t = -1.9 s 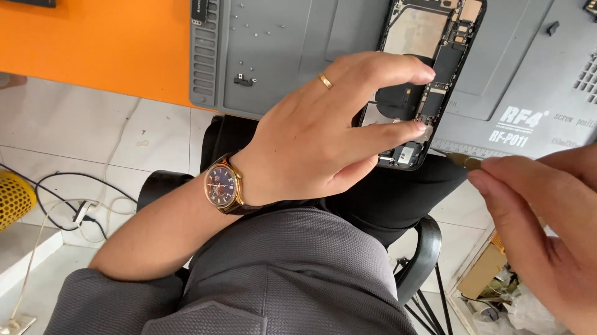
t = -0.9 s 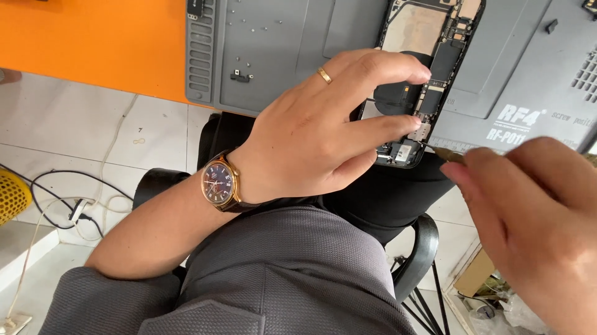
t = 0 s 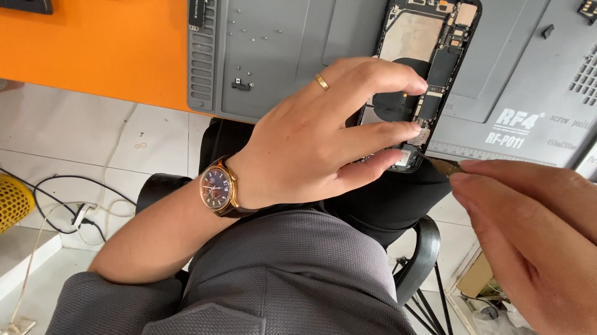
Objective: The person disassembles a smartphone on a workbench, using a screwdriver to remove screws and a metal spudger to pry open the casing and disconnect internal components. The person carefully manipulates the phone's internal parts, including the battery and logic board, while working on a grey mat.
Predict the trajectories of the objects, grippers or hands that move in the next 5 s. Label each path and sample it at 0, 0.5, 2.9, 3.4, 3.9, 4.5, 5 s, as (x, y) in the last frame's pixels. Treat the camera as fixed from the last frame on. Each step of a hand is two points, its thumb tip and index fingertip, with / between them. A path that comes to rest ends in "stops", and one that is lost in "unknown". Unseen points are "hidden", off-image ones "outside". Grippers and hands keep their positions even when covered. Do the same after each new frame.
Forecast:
opened black smartphone: (415, 82) (415, 83) (407, 73) (407, 73) (430, 74) (426, 66) (426, 71)
yellow and brass screwdriver: (462, 173) (461, 174) outside (564, 193) (519, 170) (500, 185) (514, 140)
left hand: (399, 137)/(409, 132) (402, 138)/(385, 142) unknown
right hand: (483, 194)/(465, 180) (465, 180)/(464, 174) outside (565, 202)/(562, 190) (512, 161)/(510, 155) (489, 174)/(499, 176) (513, 133)/(512, 134)

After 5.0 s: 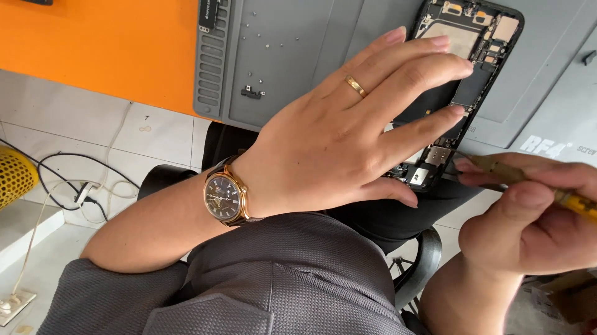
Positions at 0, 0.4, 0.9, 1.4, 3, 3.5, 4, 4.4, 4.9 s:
yellow and brass screwdriver: (536, 186) (539, 170) (496, 169) (485, 171) (499, 184) (508, 193) (517, 202) (525, 209) (483, 207)
silver SIM card reader module: (438, 156) (438, 156) (432, 160) (423, 162) (420, 170) (521, 100) outside hidden hidden
left hand: (414, 215)/(468, 102) (409, 213)/(439, 111) (410, 202)/(445, 106) (406, 203)/(440, 107) (403, 202)/(439, 107) (407, 211)/(457, 108) (416, 215)/(454, 112) (423, 217)/(442, 124) (424, 223)/(436, 108)
right hand: (539, 182)/(534, 176) (561, 171)/(535, 166) (462, 153)/(459, 149) (453, 152)/(442, 152) (441, 171)/(456, 177) unknown

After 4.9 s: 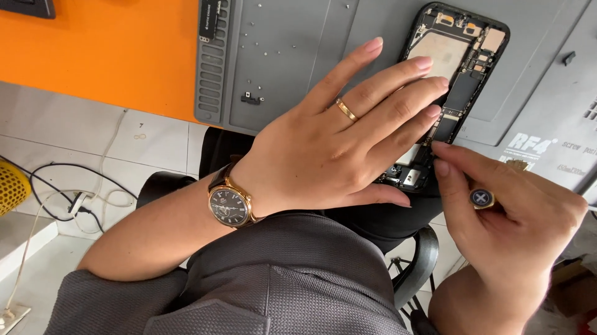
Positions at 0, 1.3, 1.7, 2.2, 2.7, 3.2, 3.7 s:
yellow and brass screwdriver: (485, 200) (449, 212) (473, 197) (475, 205) (470, 220) (453, 185) (448, 187)
left hand: (430, 217)/(438, 105) (397, 208)/(419, 126) (398, 203)/(417, 122) (399, 203)/(416, 121) (401, 202)/(414, 122) (400, 196)/(412, 127) (406, 191)/(411, 128)
right hand: (447, 150)/(443, 148) (460, 203)/(422, 161) (439, 180)/(425, 166) (433, 187)/(423, 186) (429, 196)/(421, 203) (433, 170)/(423, 175) (433, 171)/(418, 177)

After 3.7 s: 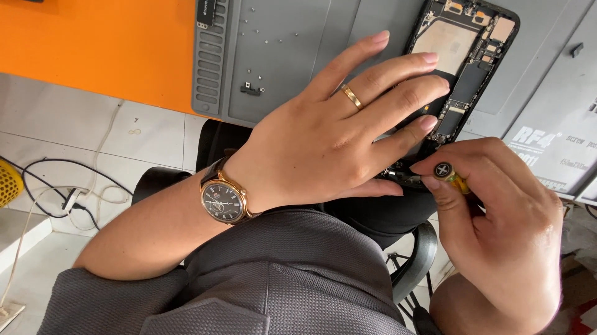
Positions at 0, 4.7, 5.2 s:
opened black smartphone: (444, 95) (432, 112) (432, 112)
yellow and brass screwdriver: (455, 181) (492, 222) hidden
left hand: (411, 185)/(419, 119) (372, 203)/(386, 174) (335, 235)/(381, 199)
right hand: (440, 164)/(423, 170) (245, 282)/(241, 257) unknown

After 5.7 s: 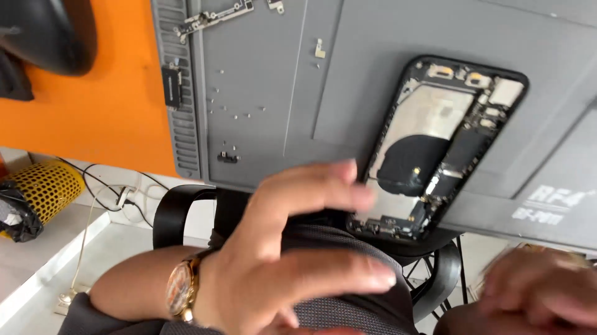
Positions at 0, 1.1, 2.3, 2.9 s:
opened black smartphone: (437, 149) (502, 140) (491, 146) (534, 146)
yellow and brass screwdriver: hidden (537, 315) (502, 266) (489, 258)
left hand: (372, 332)/(379, 269) (448, 270)/(448, 154) (419, 168)/(477, 146) (424, 176)/(490, 167)
right hand: (542, 298)/(537, 295) (501, 282)/(539, 237) (521, 315)/(509, 257) (456, 255)/(485, 242)

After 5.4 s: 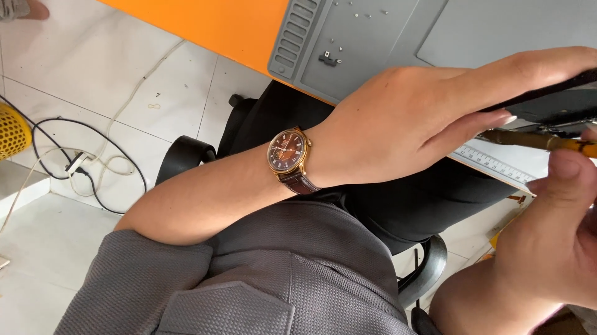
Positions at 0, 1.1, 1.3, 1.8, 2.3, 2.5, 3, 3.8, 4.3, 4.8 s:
opened black smartphone: (555, 107) (564, 103) (571, 100) (571, 103) (587, 98) (587, 100) (589, 99) (575, 99) (583, 114) (587, 140)
yellow and brass screwdriver: (550, 142) (549, 137) (549, 137) (548, 146) (557, 142) (558, 143) (544, 147) (586, 169) outside (580, 179)
left hand: (493, 111)/(574, 60) (486, 115)/(583, 63) (484, 115)/(587, 60) (468, 119)/(586, 60) (466, 138)/(558, 121) (467, 145)/(549, 129) (445, 139)/(553, 127) (452, 127)/(534, 127) (475, 131)/(511, 141) (495, 153)/(525, 139)
right hand: (581, 149)/(582, 150) (527, 138)/(584, 145) (528, 138)/(595, 153) (534, 138)/(592, 156) (547, 144)/outside (529, 138)/(571, 159) (524, 141)/outside outside/(569, 214) outside (561, 172)/outside

